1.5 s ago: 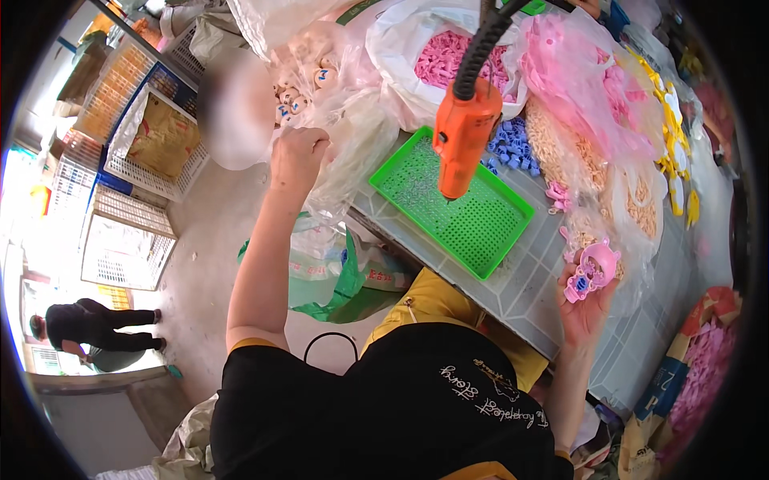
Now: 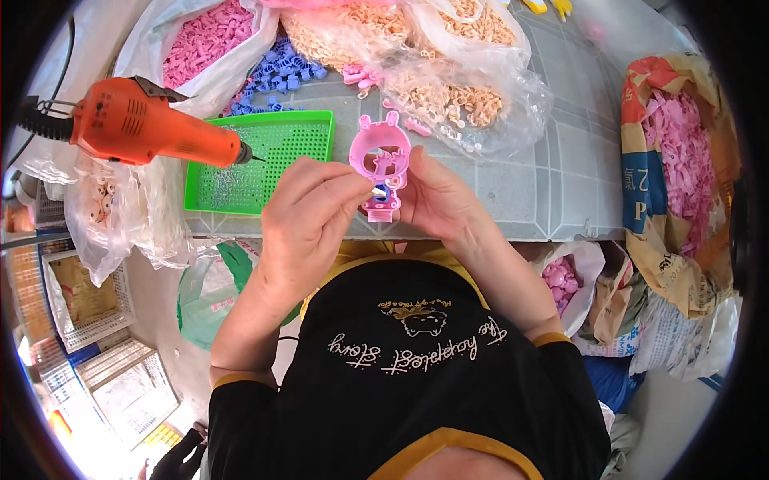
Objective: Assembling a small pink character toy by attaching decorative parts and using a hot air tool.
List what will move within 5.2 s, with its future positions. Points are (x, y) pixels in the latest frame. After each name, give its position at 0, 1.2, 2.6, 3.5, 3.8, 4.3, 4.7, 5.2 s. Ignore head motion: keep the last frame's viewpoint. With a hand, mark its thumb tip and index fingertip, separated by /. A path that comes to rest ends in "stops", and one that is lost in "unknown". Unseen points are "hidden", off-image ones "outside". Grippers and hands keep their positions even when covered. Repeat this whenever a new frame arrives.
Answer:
pink toy front shell with arms: (380, 163) (420, 128) (404, 128) (397, 154) (400, 159) (400, 157) (355, 197) (391, 195)
white ball with printed faces: hidden hidden hidden (125, 201) (128, 197) (110, 222) (250, 262) (348, 187)
left hand: (361, 197)/(366, 180) (274, 332)/(278, 321) (95, 183)/(82, 167) (134, 211)/(114, 203) (138, 204)/(118, 196) (122, 227)/(100, 223) (261, 283)/(210, 238) (351, 211)/(322, 168)
right hand: (420, 142)/(367, 146) (458, 113)/(402, 108) (440, 112)/(389, 115) (431, 127)/(376, 134) (436, 138)/(376, 144) (438, 139)/(382, 137) (383, 170)/(341, 163) (426, 170)/(370, 162)

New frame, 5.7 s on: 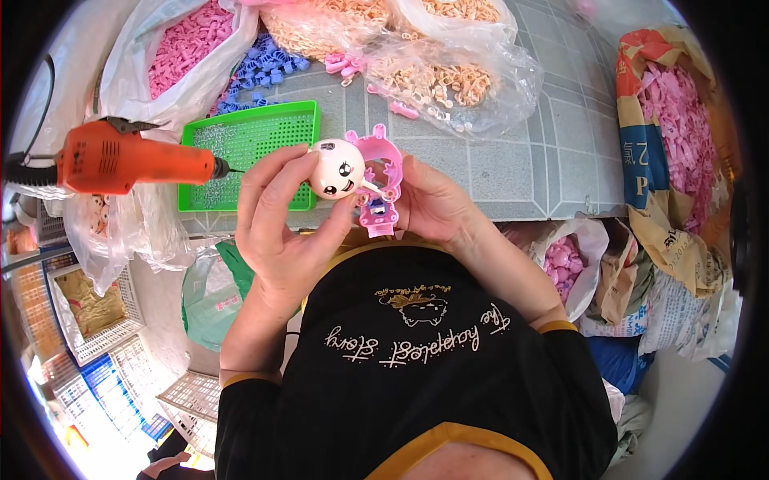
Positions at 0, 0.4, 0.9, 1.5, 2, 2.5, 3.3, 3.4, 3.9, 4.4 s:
pink toy front shell with arms: (380, 178) (380, 175) (381, 177) (384, 179) (388, 176) (390, 184) (390, 186) (389, 189) (391, 186) (419, 165)
white ball with printed faces: (335, 169) (331, 167) (338, 167) (349, 160) (351, 158) (366, 165) (372, 167) (374, 168) (393, 161) (418, 138)
left hand: (342, 195)/(312, 154) (336, 193)/(311, 156) (339, 192)/(319, 149) (351, 186)/(329, 141) (340, 183)/(327, 134) (354, 192)/(355, 144) (360, 193)/(363, 140) (360, 195)/(364, 142) (348, 184)/(361, 143) (377, 158)/(392, 115)
right hand: (408, 152)/(357, 145) (411, 149)/(359, 143) (407, 153)/(364, 143) (404, 150)/(360, 144) (406, 145)/(362, 142) (402, 154)/(360, 144) (407, 151)/(358, 141) (410, 155)/(356, 146) (434, 159)/(374, 137) (444, 138)/(394, 113)

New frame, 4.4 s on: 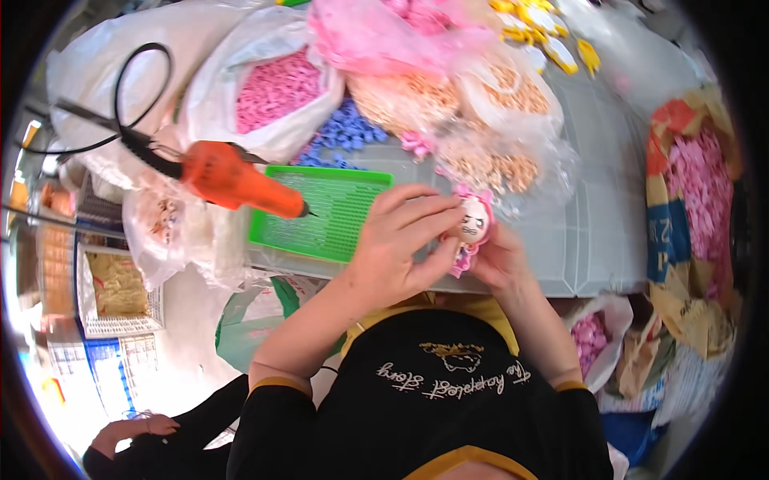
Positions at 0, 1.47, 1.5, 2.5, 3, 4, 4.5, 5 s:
pink toy front shell with arms: (470, 244) (489, 184) (488, 184) (501, 225) (524, 235) (538, 221) (545, 214) (545, 231)
white ball with printed faces: (472, 221) (502, 169) (499, 167) (509, 204) (534, 215) (542, 213) (546, 212) hidden
pink toy back shell: hidden hidden hidden (488, 182) (516, 189) (517, 183) (525, 199) (525, 220)
left hand: (440, 236)/(458, 205) (418, 7)/outside (421, 9)/outside (497, 161)/(502, 123) (496, 211)/(500, 191) (503, 219)/(501, 193) (507, 232)/(505, 203) (504, 244)/(505, 222)
right hand: (493, 223)/(454, 197) (525, 178)/(486, 148) (524, 178)/(484, 147) (535, 219)/(496, 182) (562, 230)/(523, 192) unknown

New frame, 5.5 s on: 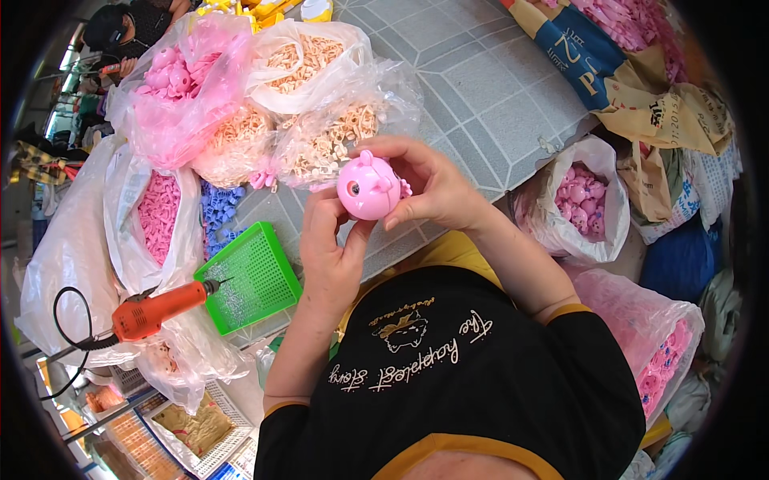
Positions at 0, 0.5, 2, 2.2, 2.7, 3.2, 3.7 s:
pink toy front shell with arms: (390, 184) (378, 176) (394, 194) (393, 189) (393, 204) (393, 205) (393, 215)
pink toy back shell: (365, 188) (373, 183) (395, 198) (395, 192) (392, 211) stops
left hand: (370, 216)/(357, 203) (379, 216)/(365, 198) (383, 227)/(360, 189) (389, 226)/(371, 187) (379, 237)/(370, 202) (380, 241)/(379, 208) (367, 224)/(371, 210)
right hand: (387, 233)/(362, 143) (352, 218)/(361, 144) (383, 221)/(374, 178) (383, 206)/(377, 163) (397, 236)/(384, 185) (399, 231)/(382, 199) (403, 235)/(386, 180)

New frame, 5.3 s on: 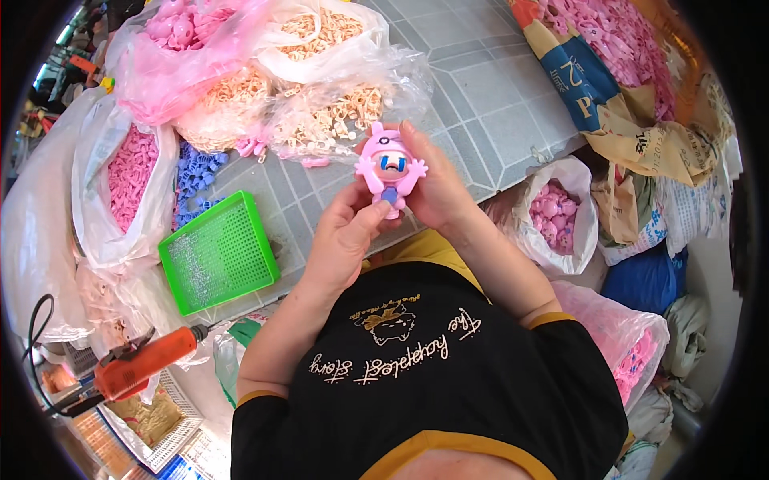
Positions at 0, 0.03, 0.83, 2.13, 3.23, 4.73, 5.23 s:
pink toy front shell with arms: (389, 170) (389, 171) (388, 168) (379, 161) (383, 164) (298, 210) (290, 230)
pink toy back shell: hidden hidden hidden hidden hidden (299, 211) (289, 228)
orange electric screwdriver: (142, 364) (142, 364) (142, 364) (142, 364) (142, 364) (142, 364) (125, 301)
left hand: (378, 200)/(384, 178) (378, 201)/(384, 179) (383, 197)/(390, 181) (383, 198)/(385, 180) (382, 196)/(384, 176) (157, 292)/(119, 268) (168, 279)/(144, 247)
right hand: (410, 119)/(369, 133) (408, 120)/(368, 135) (412, 116)/(370, 133) (406, 117)/(359, 131) (405, 118)/(361, 129) (321, 209)/(280, 209) (308, 236)/(272, 216)

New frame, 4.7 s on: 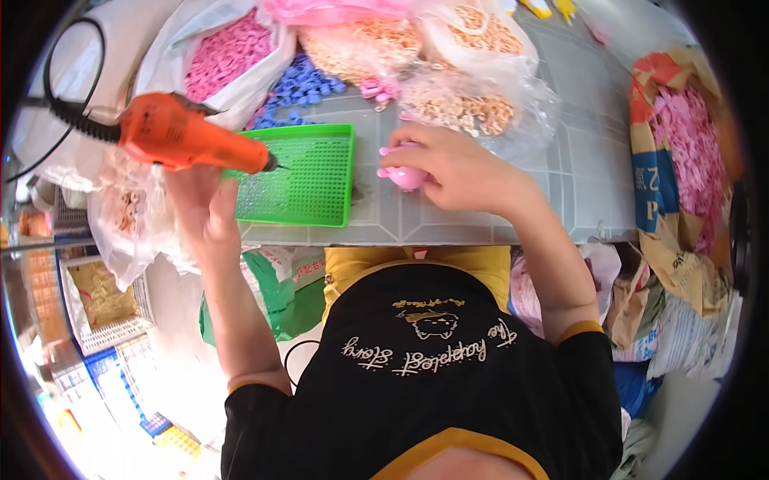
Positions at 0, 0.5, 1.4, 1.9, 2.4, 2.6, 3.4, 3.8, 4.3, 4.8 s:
pink toy front shell with arms: (405, 172) (384, 186) (381, 184) (376, 182) (378, 185) stops
pink toy back shell: (406, 173) (384, 184) (381, 182) (376, 180) (377, 183) stops
orange electric screwdriver: (189, 137) (194, 158) (197, 193) (234, 212) (253, 190) (282, 151) (196, 201) (195, 208) (196, 217) (183, 231)
left hand: (226, 174)/(186, 129) (245, 167)/(230, 122) (259, 168)/(236, 149) (321, 201)/(305, 157) (344, 187)/(341, 149) (360, 179)/(358, 148) (250, 185)/(236, 160) (252, 187)/(236, 164) (256, 188)/(232, 172) (248, 194)/(229, 169)
right hand: (426, 182)/(389, 162) (396, 200)/(375, 164) (383, 199)/(375, 158) (377, 199)/(374, 159) (378, 203)/(371, 159) (375, 200)/(370, 161) (380, 201)/(368, 163) stops

